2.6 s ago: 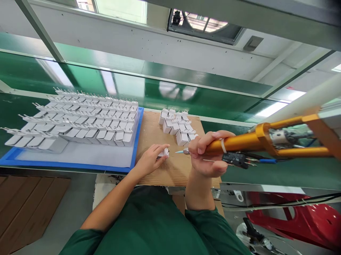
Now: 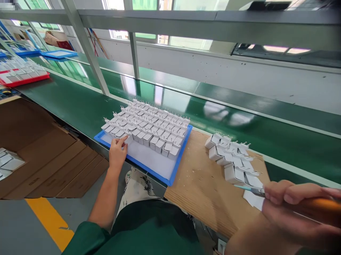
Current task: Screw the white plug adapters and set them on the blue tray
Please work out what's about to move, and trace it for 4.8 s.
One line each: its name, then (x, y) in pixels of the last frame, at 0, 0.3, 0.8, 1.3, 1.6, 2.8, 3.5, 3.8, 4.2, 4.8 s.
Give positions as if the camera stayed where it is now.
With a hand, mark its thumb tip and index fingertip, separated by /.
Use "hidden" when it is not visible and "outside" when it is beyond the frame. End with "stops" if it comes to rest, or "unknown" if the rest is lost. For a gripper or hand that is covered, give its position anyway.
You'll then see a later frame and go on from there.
white plug adapter: (233, 174) (233, 174) (232, 173) (223, 185) (218, 193) (222, 190) (228, 196) (229, 197) (228, 197) (226, 196)
left hand: (125, 144)/(126, 137) (135, 145)/(131, 136) (237, 187)/(231, 165) (218, 194)/(226, 179) (216, 200)/(221, 189) (215, 197)/(221, 182) (216, 199)/(231, 186) (217, 200)/(231, 186) (216, 199)/(230, 185) (214, 199)/(227, 185)

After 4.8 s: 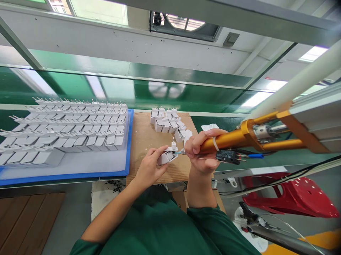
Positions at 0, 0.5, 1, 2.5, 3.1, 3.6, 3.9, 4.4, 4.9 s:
white plug adapter: (168, 156) (170, 154) (170, 154) (170, 154) (164, 152) (159, 155) (158, 155) (157, 154) (160, 151)
left hand: (164, 162)/(168, 147) (172, 161)/(167, 148) (173, 160)/(167, 147) (172, 161)/(167, 148) (168, 162)/(163, 149) (162, 162)/(156, 148) (160, 164)/(156, 150) (158, 160)/(158, 149) (160, 154)/(165, 143)
right hand: (211, 165)/(207, 137) (205, 171)/(200, 137) (204, 166)/(198, 135) (206, 167)/(199, 137) (210, 172)/(202, 137) (220, 168)/(209, 136) (221, 167)/(209, 136) (220, 164)/(209, 134) (222, 166)/(211, 136)

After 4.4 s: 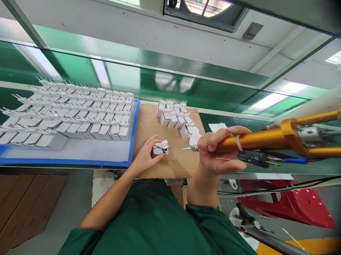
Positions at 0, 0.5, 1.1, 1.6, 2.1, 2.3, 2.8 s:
left hand: (162, 155)/(163, 144) (164, 149)/(170, 137) (163, 152)/(166, 146) (164, 153)/(166, 147) (163, 154)/(165, 149) (162, 153)/(164, 145) (160, 149)/(169, 143)

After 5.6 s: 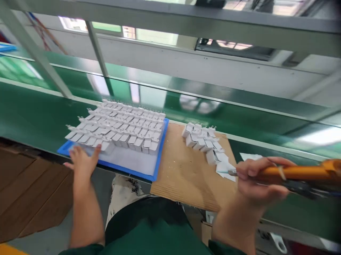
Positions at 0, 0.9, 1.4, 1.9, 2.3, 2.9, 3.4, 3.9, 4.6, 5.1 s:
orange pneumatic tool with blue tip: (309, 174) outside (332, 194) (328, 191) (326, 189) (323, 189) (327, 191) (329, 192) outside outside
white plug adapter: (214, 157) (216, 157) (198, 169) (196, 167) (200, 170) (202, 173) (201, 173) (201, 173) (204, 177) (206, 177)
left hand: (99, 145)/(80, 144) (213, 164)/(208, 159) (197, 177)/(195, 162) (200, 178)/(195, 161) (196, 177)/(198, 165) (201, 180)/(203, 166) (201, 180)/(203, 166) (200, 180)/(203, 166) (211, 187)/(205, 173) (215, 189)/(207, 173)
right hand: (288, 197)/(273, 163) (313, 221)/(293, 182) (301, 214)/(282, 176) (292, 211)/(276, 174) (283, 207)/(274, 171) (282, 205)/(272, 170) (283, 206)/(275, 173) (280, 205)/(274, 173) (286, 224)/(271, 176) (287, 221)/(269, 178)

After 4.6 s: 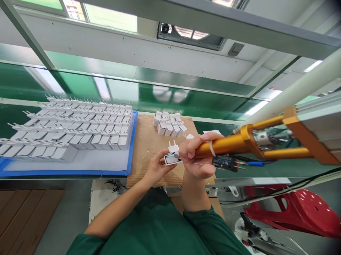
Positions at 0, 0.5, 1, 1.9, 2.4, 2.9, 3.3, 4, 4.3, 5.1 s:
white plug adapter: (172, 157) (172, 157) (170, 157) (167, 157) (161, 155) (161, 150) (164, 148) (163, 152) stops
left hand: (178, 164)/(173, 153) (179, 164)/(174, 153) (179, 164)/(173, 152) (176, 164)/(170, 152) (168, 162)/(164, 151) (166, 154)/(166, 149) (164, 153)/(170, 147) (167, 156)/(168, 149) (169, 156)/(170, 150) (165, 153)/(169, 150)
right hand: (210, 173)/(203, 140) (210, 170)/(203, 142) (209, 170)/(202, 142) (209, 171)/(200, 142) (210, 175)/(201, 142) (214, 168)/(205, 140) (216, 167)/(207, 141) (215, 166)/(207, 140) (215, 165)/(208, 141) (213, 163)/(207, 140)

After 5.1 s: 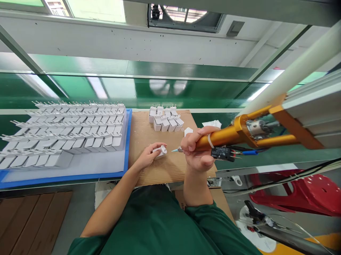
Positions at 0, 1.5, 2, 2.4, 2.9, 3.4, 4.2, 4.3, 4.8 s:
orange pneumatic tool with blue tip: (229, 135) (218, 138) (204, 137) (205, 135) (228, 128) (239, 135) (233, 133) (231, 132) (222, 131)
white plug adapter: (160, 151) (148, 157) (58, 165) (64, 163) stops
white plug adapter: (158, 124) (158, 124) (158, 124) (158, 124) (158, 124) (157, 124) (157, 144) (157, 144) (160, 146)
left hand: (162, 150)/(166, 146) (155, 162)/(156, 155) (75, 165)/(72, 158) (72, 166)/(70, 156) (102, 157)/(90, 147) (160, 129)/(154, 119) (154, 145)/(154, 138) (152, 144)/(155, 140) (160, 154)/(159, 142)
right hand: (206, 161)/(200, 135) (214, 154)/(208, 130) (215, 149)/(206, 123) (212, 147)/(206, 124) (205, 150)/(203, 128) (216, 157)/(211, 134) (210, 154)/(206, 132) (209, 154)/(205, 132) (198, 158)/(193, 132)

